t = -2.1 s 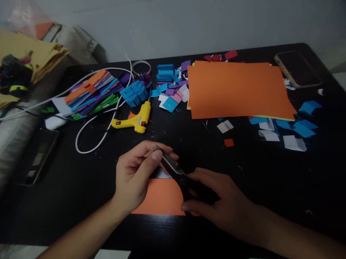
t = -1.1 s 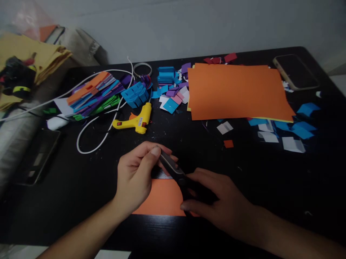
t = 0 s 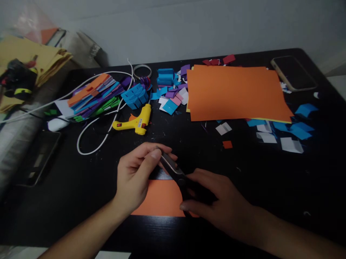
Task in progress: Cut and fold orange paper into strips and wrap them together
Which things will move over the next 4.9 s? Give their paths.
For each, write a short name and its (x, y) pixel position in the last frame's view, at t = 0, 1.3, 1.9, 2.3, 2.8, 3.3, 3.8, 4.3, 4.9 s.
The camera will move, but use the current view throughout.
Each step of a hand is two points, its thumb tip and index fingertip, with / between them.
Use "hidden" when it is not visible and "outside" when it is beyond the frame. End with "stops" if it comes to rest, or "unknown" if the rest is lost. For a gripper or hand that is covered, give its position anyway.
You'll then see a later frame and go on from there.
left hand: (160, 149)/(170, 151) (163, 145)/(160, 149) (154, 140)/(160, 148) (161, 146)/(160, 151) (174, 159)/(163, 157) (169, 153)/(163, 156) (164, 152)/(161, 157) (171, 159)/(161, 162) (168, 155)/(161, 160)
right hand: (179, 206)/(184, 194) (179, 203)/(187, 192) (179, 203)/(189, 193) (184, 194)/(184, 188) stops

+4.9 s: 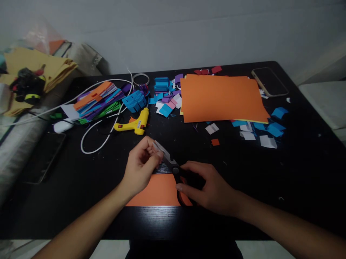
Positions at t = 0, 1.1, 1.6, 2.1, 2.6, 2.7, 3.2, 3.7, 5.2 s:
black-handled scissors: (176, 170) (193, 150) (229, 140) (228, 146) stops
orange paper piece: (158, 191) (158, 191) (158, 191) (163, 188) (170, 193) (169, 193) (168, 197) (166, 206) (175, 192)
left hand: (163, 151)/(158, 155) (158, 141)/(158, 152) (177, 181)/(170, 186) (160, 199)/(163, 177) (163, 202)/(164, 182) (163, 203)/(164, 182) (163, 213)/(163, 185) (149, 197)/(150, 186) (144, 203)/(140, 183)
right hand: (177, 186)/(180, 183) (189, 175)/(195, 159) (228, 154)/(232, 144) (230, 154)/(231, 147) (203, 194)/(198, 179) (194, 212)/(185, 191) (192, 209)/(182, 194) (198, 188)/(192, 187) (209, 195)/(209, 180)

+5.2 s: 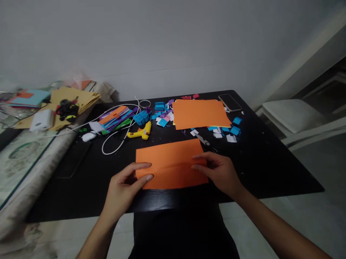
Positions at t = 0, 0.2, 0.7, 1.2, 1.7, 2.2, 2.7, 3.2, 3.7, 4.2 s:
orange paper piece: (171, 165) (171, 165) (171, 195) (168, 178) (170, 174) (170, 174) (169, 174) (163, 179) (168, 174) (171, 173)
left hand: (152, 175)/(149, 165) (150, 174)/(149, 166) (165, 189)/(171, 191) (148, 166)/(148, 173) (162, 179)/(169, 170) (163, 182)/(168, 168) (153, 183)/(153, 167) stops
right hand: (191, 166)/(192, 159) (194, 164)/(195, 158) (173, 192)/(169, 187) (192, 164)/(192, 171) (181, 176)/(173, 175) (185, 177)/(174, 169) (190, 171)/(184, 169) (155, 165)/(158, 165) (176, 161)/(179, 164) (193, 150)/(200, 161)

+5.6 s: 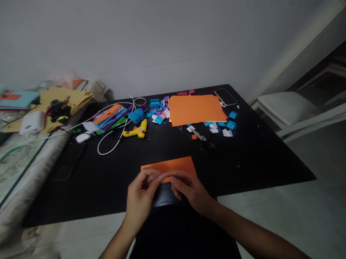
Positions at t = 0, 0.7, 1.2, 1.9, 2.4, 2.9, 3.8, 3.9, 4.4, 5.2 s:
orange paper piece: (169, 168) (169, 168) (166, 171) (168, 170) (164, 171) (169, 172) (164, 173) (165, 172) (168, 170) (154, 153)
left hand: (163, 175)/(160, 176) (158, 172)/(155, 173) (146, 166)/(145, 164) (169, 177)/(168, 164) (151, 176)/(150, 167) (169, 159)/(167, 162) (142, 160)/(141, 164) (154, 163)/(153, 164) (166, 172)/(162, 164) (160, 146)/(152, 148)
right hand: (170, 178)/(160, 179) (172, 176)/(164, 176) (176, 173)/(187, 178) (178, 173)/(170, 165) (177, 173)/(170, 167) (177, 173)/(170, 165) (178, 169)/(174, 166) (179, 165)/(177, 166) (182, 128)/(181, 134) (175, 135)/(176, 133)

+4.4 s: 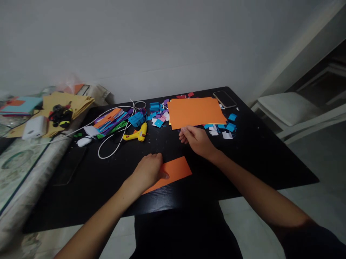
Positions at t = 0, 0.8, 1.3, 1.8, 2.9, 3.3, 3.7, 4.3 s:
orange paper piece: (169, 173) (154, 156) (174, 163) (179, 171) (178, 177) stops
left hand: (166, 175)/(163, 167) (160, 149)/(152, 151) (166, 148)/(162, 156) (164, 143)/(164, 146) (164, 163)/(170, 151) (169, 168)/(170, 152) stops
right hand: (182, 131)/(181, 137) (175, 138)/(176, 136) (173, 144)/(172, 139) (173, 150)/(168, 143) (180, 159)/(169, 150) stops

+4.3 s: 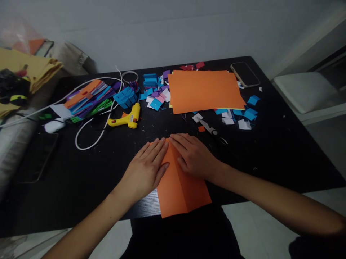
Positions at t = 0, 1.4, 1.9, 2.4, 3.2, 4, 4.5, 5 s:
orange paper piece: (178, 177) (179, 176) (177, 174) (176, 175) (170, 170) (164, 168) (159, 168) (152, 173)
left hand: (167, 164)/(171, 144) (170, 167)/(167, 144) (169, 170)/(164, 147) (168, 170)/(163, 147) (166, 166)/(161, 145) (167, 182)/(163, 158) (163, 182)/(158, 158) (155, 187)/(151, 163)
right hand: (180, 154)/(167, 140) (181, 154)/(171, 141) (182, 160)/(176, 145) (182, 161)/(177, 145) (182, 166)/(176, 151) (183, 166)/(177, 149) (183, 166)/(177, 149) (190, 161)/(176, 148)

